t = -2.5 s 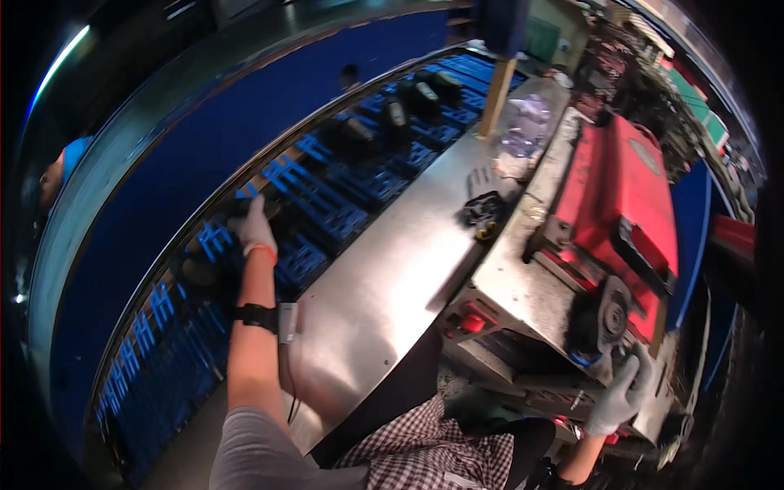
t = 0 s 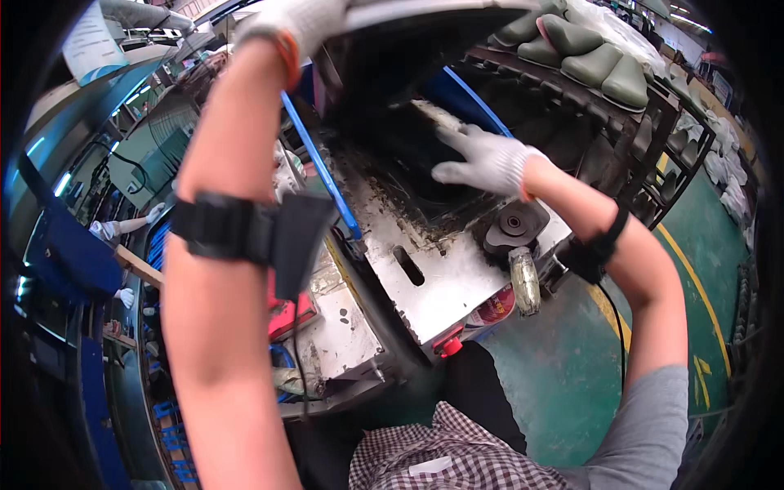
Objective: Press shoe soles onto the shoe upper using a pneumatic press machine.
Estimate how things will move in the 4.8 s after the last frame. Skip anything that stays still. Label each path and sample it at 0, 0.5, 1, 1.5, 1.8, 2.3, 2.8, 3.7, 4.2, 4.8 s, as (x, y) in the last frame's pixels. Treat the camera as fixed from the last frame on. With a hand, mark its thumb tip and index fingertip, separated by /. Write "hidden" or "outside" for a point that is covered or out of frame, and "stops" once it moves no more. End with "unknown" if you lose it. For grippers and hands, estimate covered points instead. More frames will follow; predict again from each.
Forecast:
red press lid with worn paint and black handle: (410, 43) (434, 139) (410, 143) stops
left hand: outside (426, 214)/(402, 171) (437, 236)/(409, 195) (250, 307)/(239, 299) (272, 312)/(263, 312) (268, 312)/(262, 305) (269, 312)/(261, 308) (268, 314)/(261, 304) (267, 311)/(260, 302) (258, 308)/(249, 312)
right hand: (439, 177)/(444, 132) (523, 291)/(509, 283) (550, 218)/(550, 200) (290, 365)/(266, 343) (290, 367)/(272, 326) (296, 361)/(277, 318) (301, 360)/(281, 318) (298, 357)/(284, 317) (288, 369)/(276, 330) (275, 373)/(273, 333)

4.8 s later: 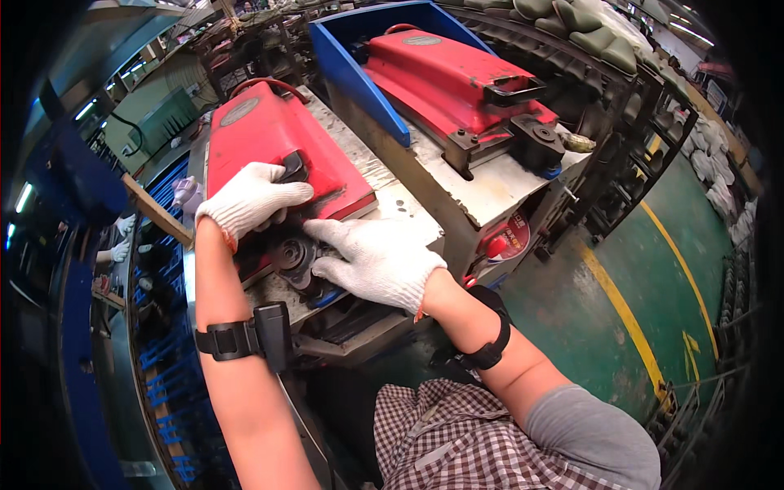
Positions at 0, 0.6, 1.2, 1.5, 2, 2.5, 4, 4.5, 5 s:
left hand: (311, 192)/(294, 203) (329, 185)/(311, 197) (320, 188)/(302, 199) stops

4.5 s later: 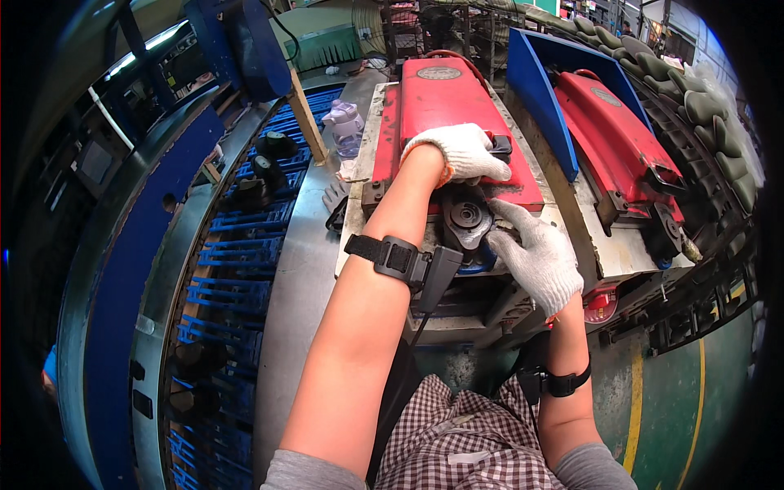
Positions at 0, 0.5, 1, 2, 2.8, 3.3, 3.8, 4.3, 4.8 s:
red press lid with black handle: (453, 118) (453, 118) (453, 118) (453, 118) (459, 135) (457, 25) (447, 29) stops
black shoe on a last: hidden hidden hidden hidden hidden (430, 140) (387, 136) (258, 252) (231, 222)
left hand: (507, 177)/(483, 178) (509, 177)/(485, 177) (515, 181)/(492, 163) (511, 177)/(494, 157) (492, 121)/(485, 105) (435, 47)/outside (311, 189)/(339, 175) (255, 230)/(256, 234) (257, 234)/(228, 231)

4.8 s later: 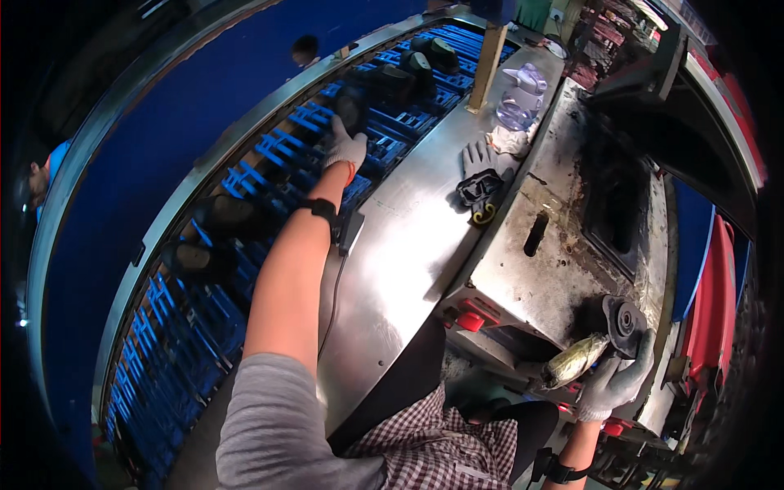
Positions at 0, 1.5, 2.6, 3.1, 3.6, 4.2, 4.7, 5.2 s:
red press lid with black handle: (698, 122) (698, 122) (705, 132) (679, 137) (640, 198) (635, 196) stops
black shoe on a last: (350, 110) (373, 105) stops
black shoe on a last: (235, 216) (269, 201) (637, 181) (668, 225) hidden hidden hidden hidden
left hand: (368, 139)/(337, 115) (258, 219)/(278, 205) unknown
right hand: (621, 357)/(652, 333) (630, 356)/(649, 337) (609, 175)/(630, 167) (664, 291)/(652, 275) (553, 355)/(518, 317) (642, 401)/(627, 374) (684, 436)/(684, 431) (682, 438)/(692, 426)

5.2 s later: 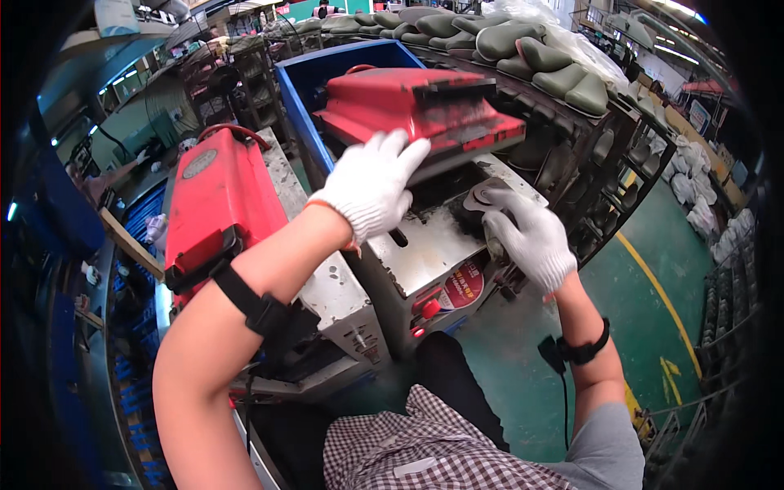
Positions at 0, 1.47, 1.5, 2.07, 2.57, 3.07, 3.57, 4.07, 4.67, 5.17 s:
red press lid with worn paint and black handle: (416, 116) (383, 56) (383, 56) (383, 56) (383, 56) (383, 56) (383, 56) (383, 56) (367, 52) (428, 117)
black shoe on a last: hidden (147, 415) (150, 416) (124, 370) (127, 383) hidden hidden hidden hidden hidden
black shoe on a last: outside outside outside outside outside (168, 480) (168, 390) (399, 161) (395, 134) hidden
left hand: (401, 186)/(417, 145) (155, 414)/(155, 402) (151, 410)/(155, 402) (142, 376)/(124, 379) (153, 481)/outside (171, 484)/(167, 472) (200, 438)/(171, 395) (271, 109)/(251, 79) outside (457, 77)/(450, 64)
right hand: (492, 217)/(493, 194) (279, 328)/(247, 312) (283, 325)/(252, 310) (290, 313)/(264, 299) (283, 310)/(263, 297) (259, 336)/(253, 318) (232, 443)/(195, 368) (452, 157)/(418, 144) (399, 155)/(404, 131) (477, 261)/(471, 235)

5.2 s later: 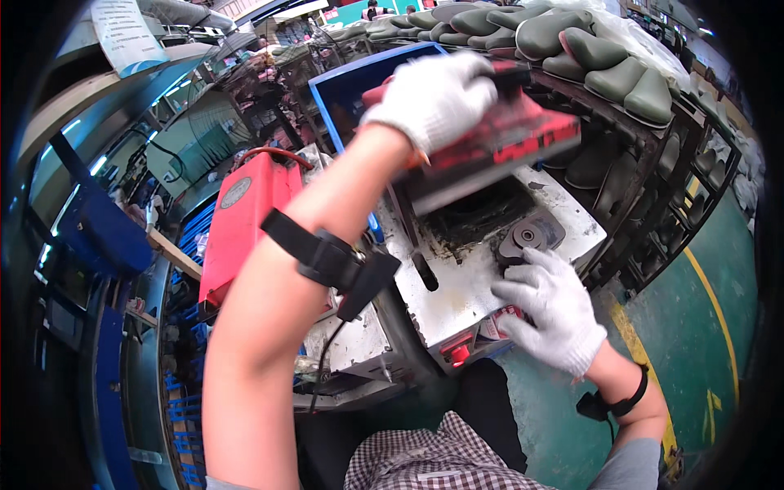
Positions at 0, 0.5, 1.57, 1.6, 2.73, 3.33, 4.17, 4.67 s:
red press lid with worn paint and black handle: (478, 129) (459, 143) (471, 67) (468, 65) (457, 108) (466, 118) (431, 154) (430, 154)
black shoe on a last: hidden hidden (444, 158) (440, 157) (445, 175) (471, 181) hidden hidden
left hand: (487, 92)/(479, 74) (504, 157)/(496, 141) outside outside (462, 47)/(465, 31) (485, 68)/(487, 48) (510, 202)/(494, 187) (503, 198)/(488, 189)
right hand: (509, 316)/(504, 287) (555, 268)/(547, 251) (445, 188)/(452, 145) (443, 189)/(450, 146) (458, 196)/(450, 156) (482, 199)/(476, 160) unknown

